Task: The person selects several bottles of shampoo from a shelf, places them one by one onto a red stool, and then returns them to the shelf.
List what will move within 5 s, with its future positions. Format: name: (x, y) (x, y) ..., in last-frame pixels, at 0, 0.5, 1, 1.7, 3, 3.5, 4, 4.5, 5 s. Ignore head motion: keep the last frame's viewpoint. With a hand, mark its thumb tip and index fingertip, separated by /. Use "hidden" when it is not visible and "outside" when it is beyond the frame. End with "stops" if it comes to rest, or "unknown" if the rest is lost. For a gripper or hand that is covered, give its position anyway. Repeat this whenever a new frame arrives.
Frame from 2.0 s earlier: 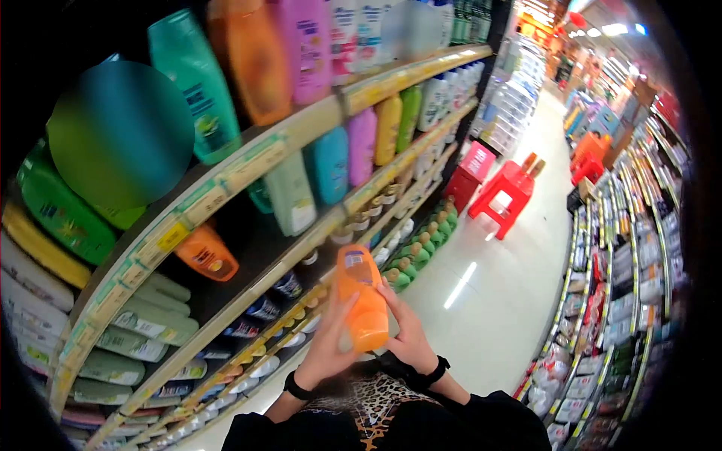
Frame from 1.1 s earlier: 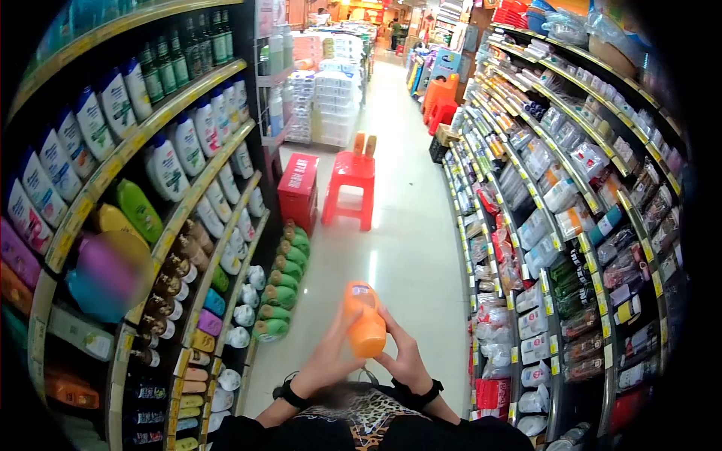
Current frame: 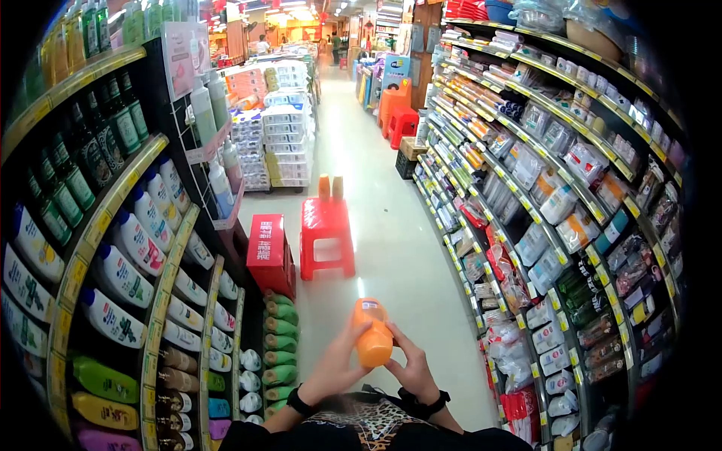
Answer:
orange shampoo bottle: (371, 331) (341, 295) (369, 213) (368, 185) (324, 160) (326, 187) (324, 194) stops
left hand: (376, 364)/(368, 320) (349, 319)/(335, 282) (375, 230)/(364, 201) (372, 192)/(364, 175) (328, 154)/(320, 150) (329, 183)/(321, 183) (328, 190)/(315, 192) (315, 192)/(303, 193) (279, 192)/(276, 194)
right hand: (379, 360)/(390, 322) (350, 317)/(355, 285) (375, 226)/(379, 203) (373, 182)/(376, 180) (325, 159)/(329, 158) (325, 180)/(328, 184) (323, 187)/(329, 192) (323, 191)/(324, 198) (299, 187)/(297, 192)

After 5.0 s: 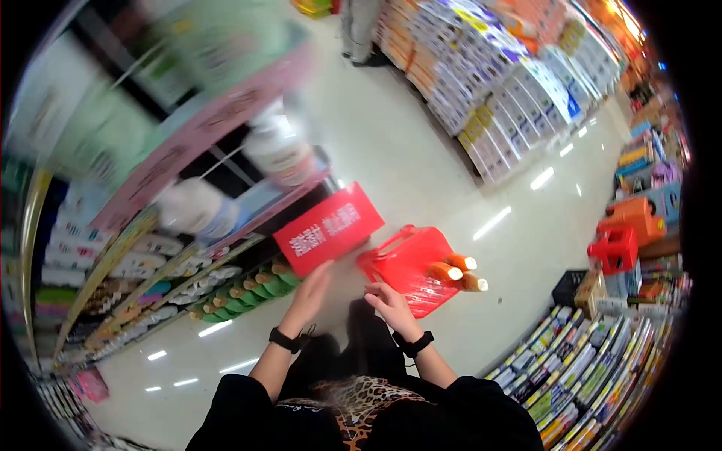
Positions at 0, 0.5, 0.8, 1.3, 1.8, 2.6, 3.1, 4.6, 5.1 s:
orange shampoo bottle: hidden hidden hidden hidden (47, 318) (47, 318) (47, 318) (48, 325) (57, 351)
left hand: (325, 276)/(330, 262) (178, 386)/(176, 369) (165, 417)/(161, 404) (152, 435)/(148, 425) (121, 423)/(116, 415) (94, 411)/(92, 405) (87, 400)/(86, 394) (55, 345)/(43, 330) (65, 367)/(49, 349)
right hand: (368, 296)/(369, 287) (231, 378)/(228, 363) (190, 397)/(183, 385) (149, 403)/(146, 394) (105, 385)/(106, 380) (91, 382)/(92, 380) (85, 378)/(83, 374) (53, 345)/(45, 328) (59, 366)/(53, 354)

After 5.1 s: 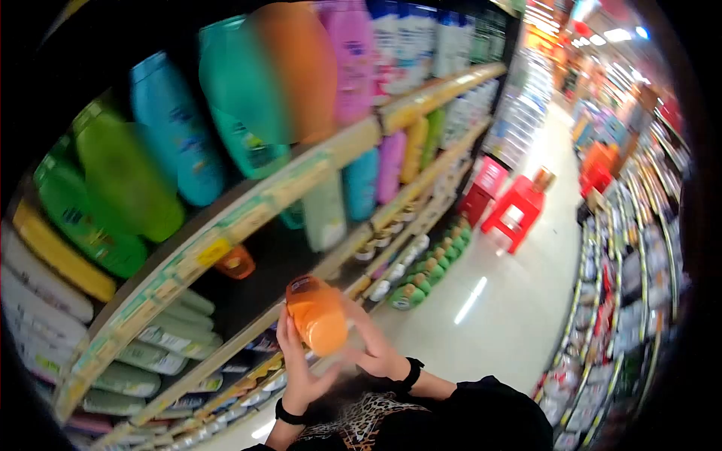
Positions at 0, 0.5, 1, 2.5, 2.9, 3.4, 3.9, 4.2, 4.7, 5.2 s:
orange shampoo bottle: (316, 315) (481, 295) (581, 284) (589, 197) (599, 182) (600, 180) (591, 156) (583, 146) (572, 149) (561, 162)
left hand: (341, 360)/(285, 313) (484, 338)/(468, 280) (576, 317)/(577, 267) (585, 194)/(584, 187) (595, 182)/(595, 175) (598, 180)/(596, 174) (587, 157)/(585, 150) (580, 147)/(577, 141) (572, 149)/(567, 143) (559, 162)/(557, 157)
right hand: (338, 351)/(341, 297) (483, 335)/(506, 290) (578, 312)/(589, 289) (590, 214)/(595, 204) (602, 197)/(606, 187) (603, 193)/(605, 185) (594, 166)/(596, 160) (585, 155)/(588, 150) (574, 157)/(576, 153) (563, 167)/(564, 167)

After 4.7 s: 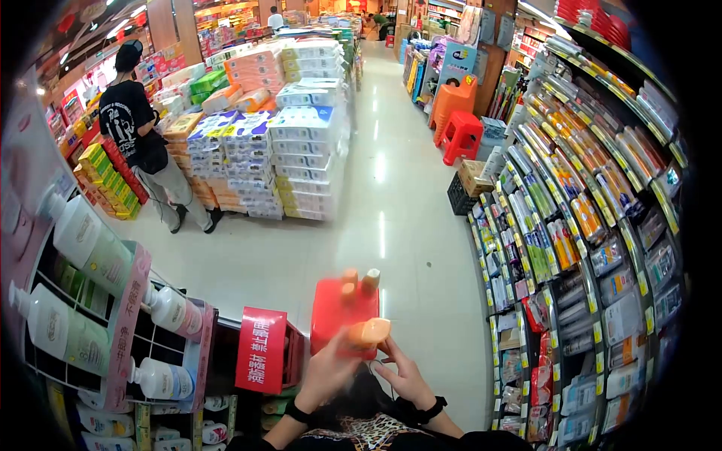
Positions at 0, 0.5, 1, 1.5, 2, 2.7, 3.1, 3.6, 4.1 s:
orange shampoo bottle: (368, 333) (362, 315) (352, 316) (346, 310) stops
left hand: (361, 361)/(344, 329) (352, 337)/(348, 311) (346, 328)/(340, 310) (341, 319)/(336, 306) (314, 316)/(305, 301) (262, 384)/(252, 359) (273, 411)/(259, 387) outside/(324, 442) outside
right hand: (374, 367)/(387, 331) (366, 339)/(375, 312) (355, 326)/(361, 313) (348, 316)/(355, 306) (361, 318)/(365, 309) (359, 360)/(354, 343) (386, 363)/(377, 348) (410, 393)/(398, 384) outside

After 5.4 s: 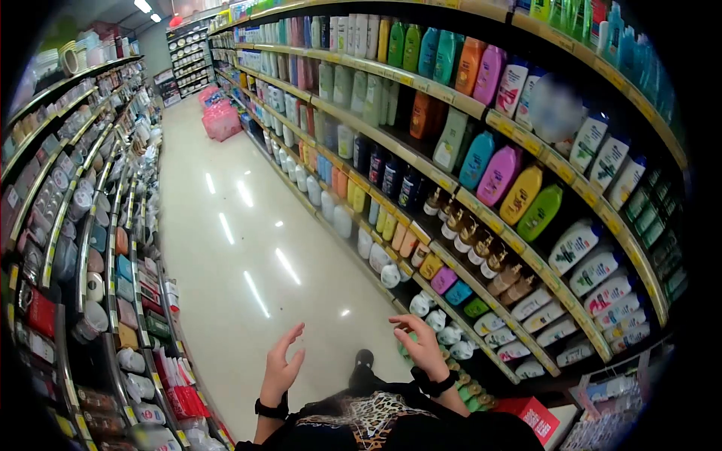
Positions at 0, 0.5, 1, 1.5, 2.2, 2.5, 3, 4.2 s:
orange shampoo bottle: (421, 115) (421, 115) (421, 115) (421, 115) (421, 115) hidden hidden (392, 203)
left hand: (303, 351)/(300, 324) (332, 265)/(329, 243) (331, 197)/(335, 179) (326, 162)/(332, 150) (395, 119)/(402, 111) (409, 111)/(413, 108) (401, 121)/(409, 111) (351, 200)/(398, 189)
right hand: (396, 332)/(393, 320) (409, 250)/(405, 242) (398, 202)/(397, 196) (373, 170)/(381, 162) (418, 118)/(428, 116) (425, 122)/(423, 119) (404, 118)/(417, 118) (363, 204)/(389, 215)

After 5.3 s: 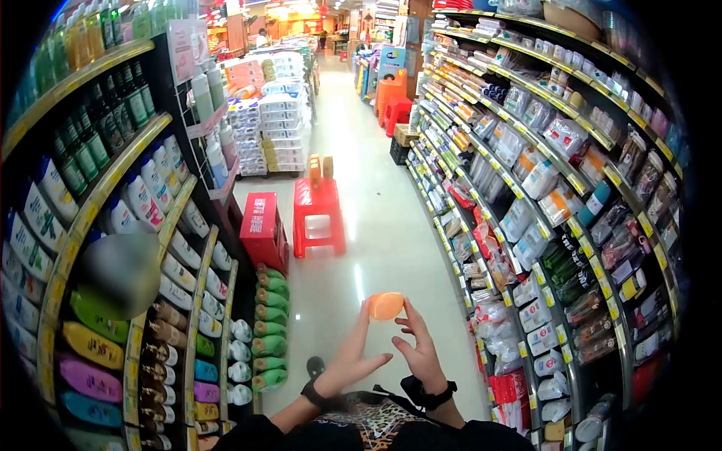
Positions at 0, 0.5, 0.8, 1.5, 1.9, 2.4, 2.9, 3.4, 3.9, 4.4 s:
orange shampoo bottle: (384, 306) (331, 219) (324, 206) (362, 144) (357, 138) (329, 115) (318, 119) (319, 145) (315, 175) (312, 174)
left hand: (390, 356)/(365, 302) (333, 268)/(318, 219) (328, 245)/(311, 209) unknown
right hand: (395, 341)/(407, 299) (340, 258)/(352, 221) (335, 240)/(341, 207) (371, 169)/(374, 146) (364, 158)/(366, 143) (335, 135)/(339, 119) (324, 133)/(326, 123) (322, 153)/(324, 149) (320, 179)/(319, 178) (316, 179)/(317, 180)

